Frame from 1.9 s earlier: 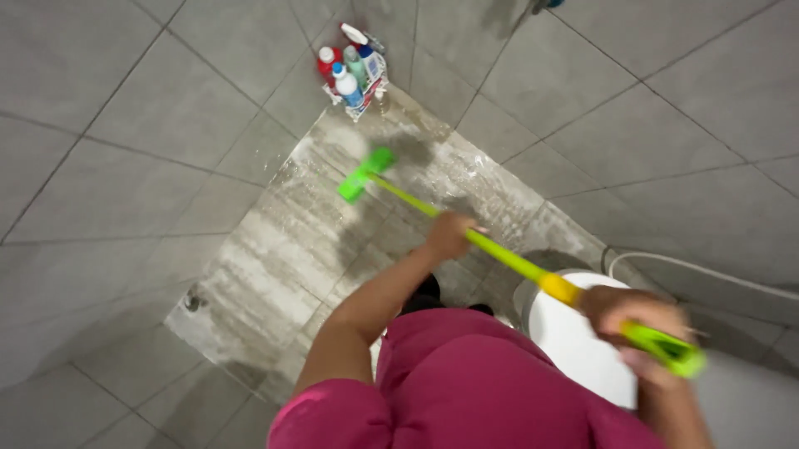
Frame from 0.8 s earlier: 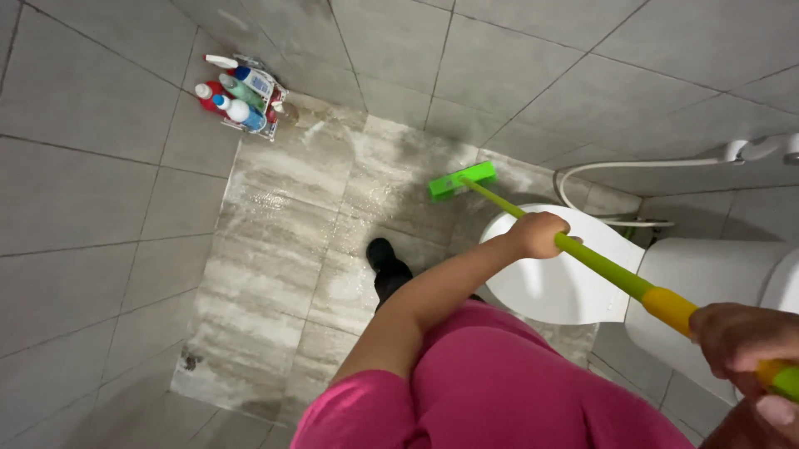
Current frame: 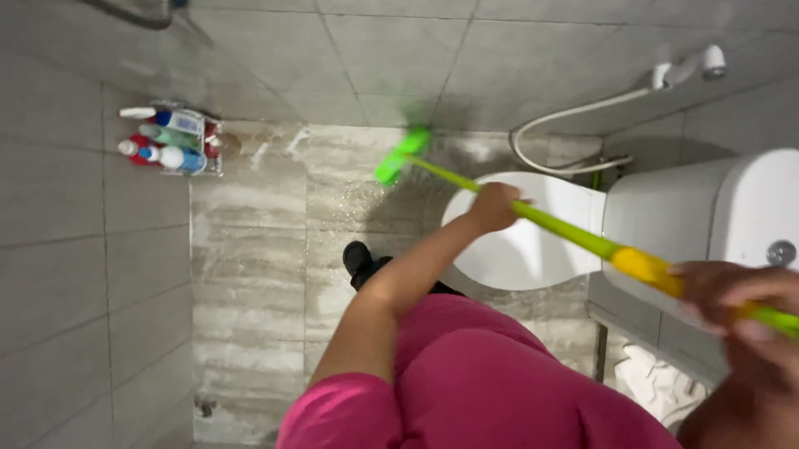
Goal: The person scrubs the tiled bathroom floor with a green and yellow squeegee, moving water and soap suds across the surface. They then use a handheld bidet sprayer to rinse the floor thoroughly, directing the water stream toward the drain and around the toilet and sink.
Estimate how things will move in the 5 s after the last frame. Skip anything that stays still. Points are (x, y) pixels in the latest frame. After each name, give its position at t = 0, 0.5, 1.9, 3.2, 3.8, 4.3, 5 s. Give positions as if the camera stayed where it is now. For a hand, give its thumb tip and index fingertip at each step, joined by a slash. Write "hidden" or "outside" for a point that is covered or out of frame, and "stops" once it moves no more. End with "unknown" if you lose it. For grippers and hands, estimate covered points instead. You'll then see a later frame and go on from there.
green and yellow squeegee: (506, 201) (501, 212) (361, 153) (385, 110) (395, 88) (523, 14) (749, 34)
white handheld bidet sprayer: (687, 69) (687, 69) (687, 69) outside (679, 67) (757, 171) (758, 198)
left hand: (532, 204)/(513, 210) (533, 222)/(506, 226) (370, 154)/(372, 149) (391, 117)/(381, 125) (399, 116)/(394, 110) (529, 40)/(509, 46) (752, 60)/(748, 53)
right hand: (738, 316)/(716, 309) (732, 362)/(714, 337) (505, 187)/(506, 180) (647, 22)/(648, 16) (634, 91)/(652, 90) (743, 197)/(736, 199) (712, 249)/(701, 239)

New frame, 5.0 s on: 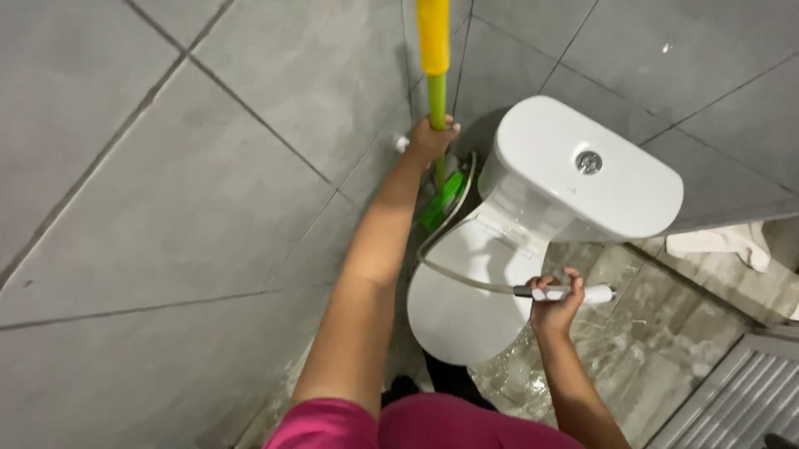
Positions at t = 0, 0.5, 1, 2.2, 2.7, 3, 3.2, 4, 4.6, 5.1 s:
green and yellow squeegee: (437, 118) (472, 94) (441, 108) (457, 148) stops
white handheld bidet sprayer: (569, 293) (563, 268) (480, 235) (333, 428) outside (422, 379) (422, 316) (463, 278) (470, 329) (474, 335)
left hand: (458, 126)/(451, 120) (485, 90)/(473, 95) (425, 187)/(427, 186) (357, 367)/(324, 353) (407, 408)/(374, 378) (407, 422)/(364, 417) outside outside outside outside
right hand: (583, 279)/(569, 272) (571, 269)/(558, 261) (460, 231)/(463, 222) (354, 377)/(332, 367) (417, 422)/(400, 410) (406, 340)/(420, 316) (402, 283)/(425, 267) (417, 268)/(445, 243) (426, 288)/(451, 283) (432, 290)/(458, 288)

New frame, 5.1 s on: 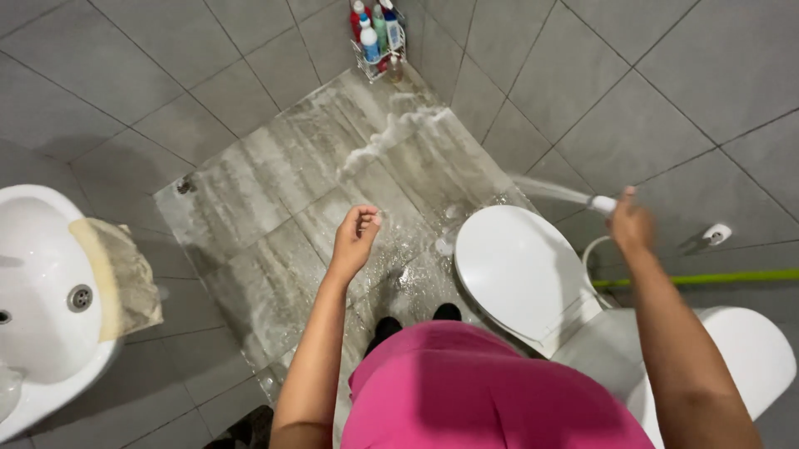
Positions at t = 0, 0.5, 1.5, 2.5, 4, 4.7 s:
white handheld bidet sprayer: (609, 206) (617, 215) (568, 198) (571, 180) (574, 186) (569, 175)
left hand: (378, 222)/(375, 213) (353, 233)/(352, 228) (309, 264)/(306, 259) (337, 257)/(333, 253) (332, 263)/(329, 261) (337, 264)/(335, 262)
right hand: (628, 186)/(612, 224) (646, 200)/(616, 230) (592, 178)/(570, 209) (591, 162)/(567, 187) (595, 165)/(570, 198) (591, 152)/(568, 182)

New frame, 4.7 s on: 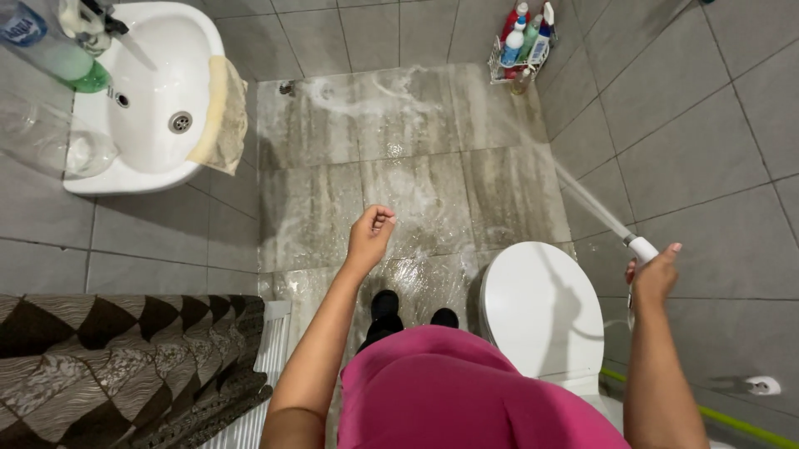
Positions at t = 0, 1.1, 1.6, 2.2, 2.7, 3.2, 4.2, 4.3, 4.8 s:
white handheld bidet sprayer: (644, 253) (662, 229) (663, 244) (630, 228) (640, 228) (606, 231) (575, 232) (571, 217) (621, 212)
left hand: (393, 219)/(392, 216) (390, 206)/(387, 202) (420, 211)/(417, 206) (431, 216)/(430, 209) (406, 212)/(403, 206) (391, 202)/(390, 198) (347, 215)/(345, 208) (360, 210)/(358, 204) (403, 214)/(401, 209)
right hand: (681, 243)/(638, 259) (703, 218)/(653, 230) (707, 240)/(655, 251) (666, 221)/(621, 229) (683, 224)/(636, 226) (634, 224)/(599, 242) (600, 225)/(568, 239) (598, 209)/(562, 227) (650, 209)/(615, 224)

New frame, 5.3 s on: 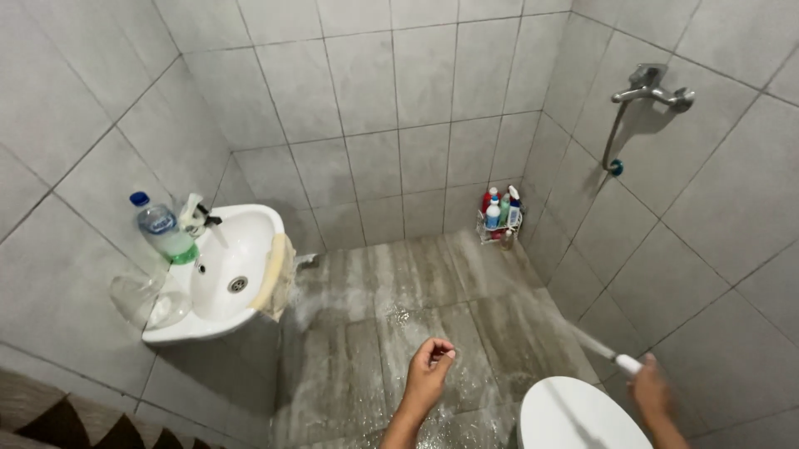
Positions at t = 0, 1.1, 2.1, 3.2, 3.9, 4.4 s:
white handheld bidet sprayer: (630, 367) (644, 411) (700, 411) (663, 390) (649, 395) (659, 397)
left hand: (452, 354)/(451, 350) (382, 410)/(381, 408) (396, 373)/(397, 369) (397, 397)/(395, 393) (392, 391)/(391, 389) (420, 403)/(416, 400)
right hand: (651, 356)/(633, 385) (656, 399)/(651, 433) (715, 406)/(719, 435) (683, 380)/(666, 409) (662, 384)/(654, 417) (679, 386)/(662, 415)

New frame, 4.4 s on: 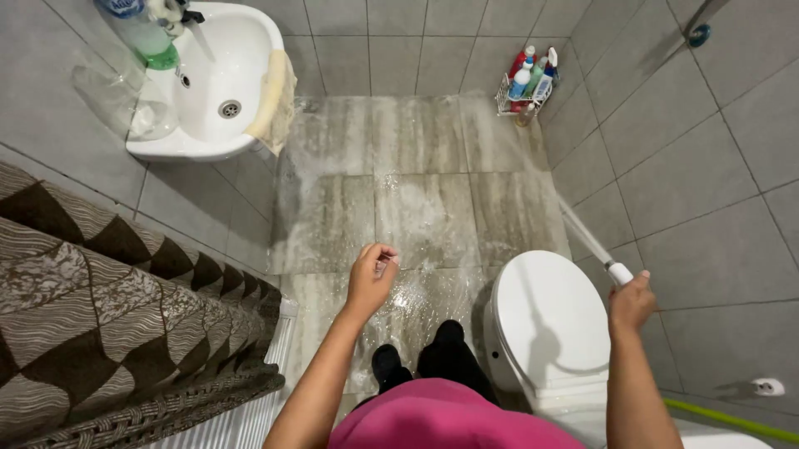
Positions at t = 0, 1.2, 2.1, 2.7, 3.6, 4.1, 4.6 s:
white handheld bidet sprayer: (622, 276) (637, 291) (602, 287) (602, 268) (586, 293) (597, 301) (651, 279)
left hand: (397, 259)/(393, 255) (341, 268)/(340, 263) (368, 264)/(366, 260) (359, 265)/(357, 260) (351, 264)/(349, 260) (352, 267)/(351, 262) (361, 269)/(359, 266)
right hand: (647, 270)/(616, 289) (659, 289)/(634, 309) (625, 284)/(597, 299) (622, 264)/(598, 279) (600, 287)/(589, 306) (615, 296)/(600, 319) (670, 272)/(676, 300)

